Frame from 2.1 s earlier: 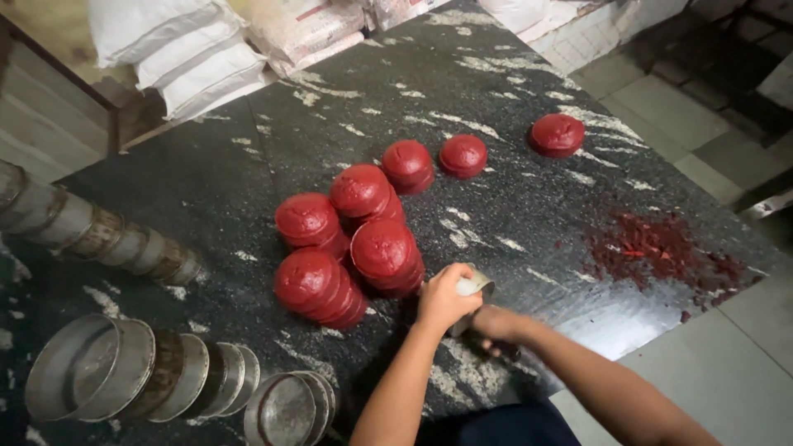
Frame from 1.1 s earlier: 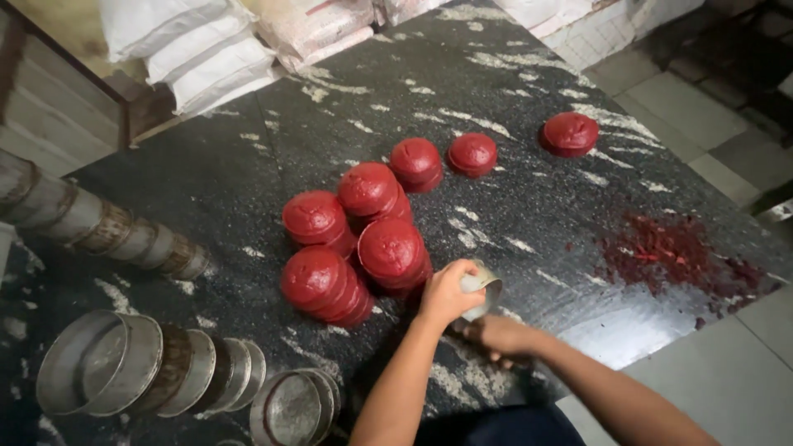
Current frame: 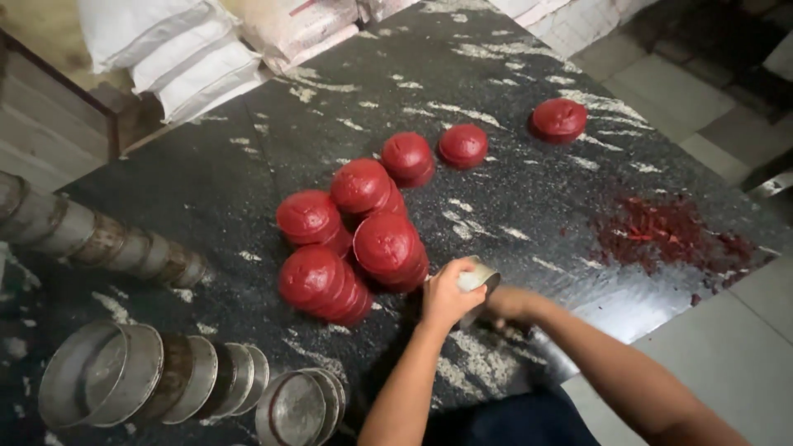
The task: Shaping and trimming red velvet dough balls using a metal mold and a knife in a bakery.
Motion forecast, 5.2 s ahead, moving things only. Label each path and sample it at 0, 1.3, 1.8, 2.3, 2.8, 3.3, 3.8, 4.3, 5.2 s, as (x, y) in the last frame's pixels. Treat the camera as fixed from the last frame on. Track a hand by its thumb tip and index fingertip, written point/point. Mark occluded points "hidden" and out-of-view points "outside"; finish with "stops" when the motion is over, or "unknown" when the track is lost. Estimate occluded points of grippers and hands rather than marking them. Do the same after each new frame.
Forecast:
black-handled knife: hidden (485, 329) (500, 302) (489, 326) (493, 319) (509, 326) (505, 317) (501, 308) (510, 324)
right hand: (474, 306)/(481, 319) (472, 325)/(483, 342) (488, 314)/(496, 314) (471, 326)/(483, 336) (475, 316)/(480, 329) (489, 327)/(502, 328) (489, 333)/(489, 334) (493, 321)/(499, 323) (484, 321)/(492, 332)

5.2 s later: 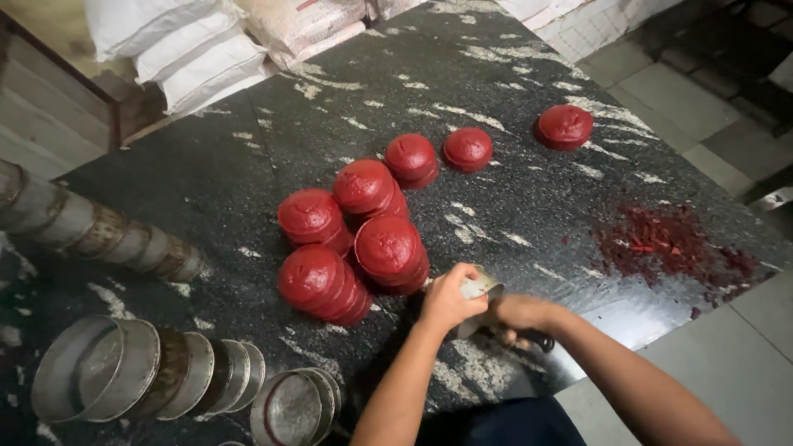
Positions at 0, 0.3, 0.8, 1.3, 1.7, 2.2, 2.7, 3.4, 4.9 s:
black-handled knife: (506, 325) (504, 330) (495, 333) (505, 315) (493, 310) (499, 333) (492, 327) (493, 343) (483, 325)
right hand: (479, 321)/(488, 332) (477, 323)/(490, 338) (481, 323)/(484, 335) (493, 328)/(500, 334) (480, 331)/(495, 330) (475, 329)/(483, 341) (485, 326)/(497, 328) (475, 332)/(484, 347) (481, 329)/(487, 333)

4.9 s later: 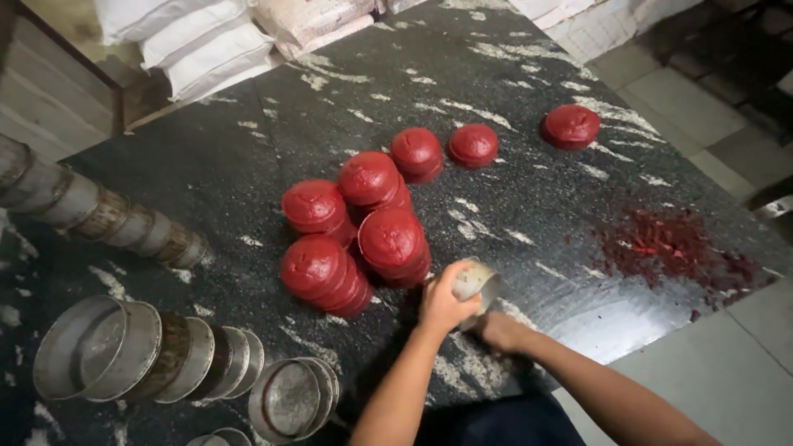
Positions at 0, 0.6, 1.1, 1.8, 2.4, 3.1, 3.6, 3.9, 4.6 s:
small round metal mold: (476, 291) (475, 301) (467, 309) (466, 301) (462, 305) (465, 307) (465, 302) (460, 299) (490, 287)
black-handled knife: (483, 327) (482, 328) (495, 307) (490, 310) (491, 316) (485, 323) (488, 352) (477, 343) (494, 341)
left hand: (479, 300)/(469, 268) (482, 296)/(472, 274) (474, 306)/(463, 275) (469, 302)/(459, 280) (470, 309)/(454, 285) (471, 309)/(456, 287) (462, 298)/(456, 275) (451, 285)/(437, 265) (490, 309)/(487, 273)
right hand: (482, 331)/(487, 335) (484, 341)/(489, 337) (490, 326)/(499, 322) (491, 322)/(500, 320) (480, 324)/(486, 326) (477, 335)/(489, 330) (473, 338)/(470, 345) (493, 374)/(473, 331) (505, 360)/(494, 330)

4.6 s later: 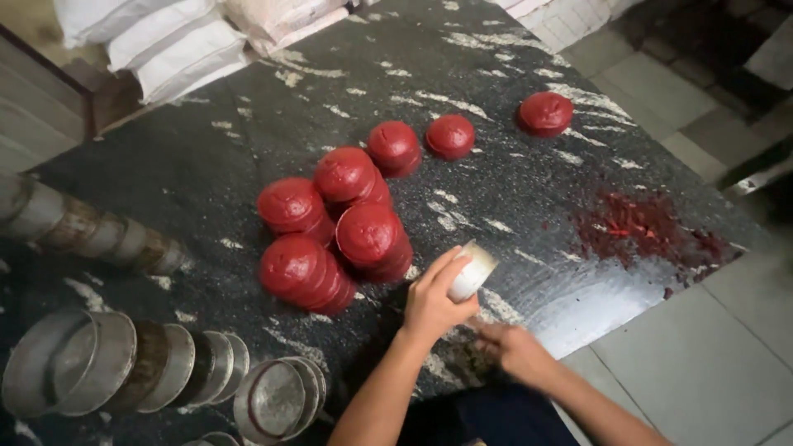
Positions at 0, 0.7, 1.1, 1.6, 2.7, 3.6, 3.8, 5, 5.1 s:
small round metal mold: (468, 273) (453, 277) (450, 292) (475, 286) (475, 298) (474, 302) (468, 327) (472, 310) (469, 324)
black-handled knife: (476, 326) (486, 322) (553, 291) (506, 306) (506, 306) (495, 315) (481, 335) (489, 320) (473, 346)
left hand: (470, 294)/(465, 259) (462, 271)/(436, 237) (452, 326)/(460, 290) (461, 307)/(438, 275) (458, 306)/(449, 273) (462, 318)/(451, 287) stops
right hand: (486, 343)/(475, 315) (490, 333)/(487, 323) (543, 303)/(545, 303) (499, 312)/(490, 302) (494, 322)/(482, 278) (494, 327)/(478, 293) (478, 354)/(457, 313) (488, 335)/(474, 300) (476, 362)/(455, 316)

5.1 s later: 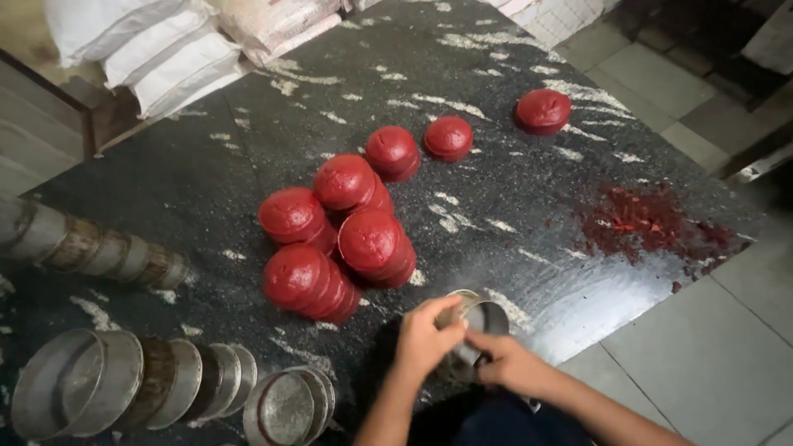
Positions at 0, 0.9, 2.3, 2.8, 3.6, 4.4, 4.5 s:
black-handled knife: (478, 352) (473, 352) (473, 346) (487, 325) (498, 322) (485, 342) (496, 331)
left hand: (465, 327)/(457, 298) (459, 326)/(452, 297) (459, 331)/(452, 296) (465, 325)/(453, 283) (473, 323)/(462, 288) (478, 327)/(473, 291) (480, 328)/(471, 283)
right hand: (483, 368)/(459, 322) (479, 370)/(453, 332) (475, 343)/(461, 328) (478, 336)/(470, 332) (483, 334)/(480, 328) (479, 348)/(473, 350) (485, 339)/(481, 343)

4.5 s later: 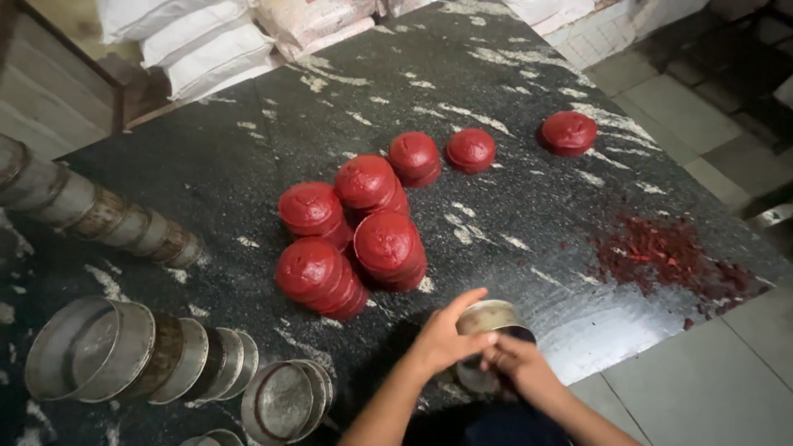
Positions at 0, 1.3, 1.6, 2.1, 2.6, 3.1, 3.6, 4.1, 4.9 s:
small round metal mold: (493, 341) (484, 332) (489, 328) (472, 295) (475, 311) (483, 299) (465, 285) (466, 281) (472, 300)
black-handled knife: (503, 344) (497, 336) (490, 342) (494, 350) (566, 320) (537, 309) (492, 314) (512, 317) (552, 307)
left hand: (491, 339)/(484, 293) (480, 342)/(472, 298) (479, 335)/(475, 303) (465, 297)/(451, 265) (473, 336)/(458, 302) (475, 330)/(460, 281) (462, 309)/(444, 273) (468, 311)/(445, 275) (462, 330)/(450, 284)
right hand: (492, 351)/(487, 354) (497, 343)/(484, 333) (487, 356)/(472, 339) (526, 390)/(494, 343) (549, 343)/(565, 311) (534, 330)/(530, 296) (506, 350)/(499, 314) (518, 358)/(502, 321) (545, 322)/(550, 310)

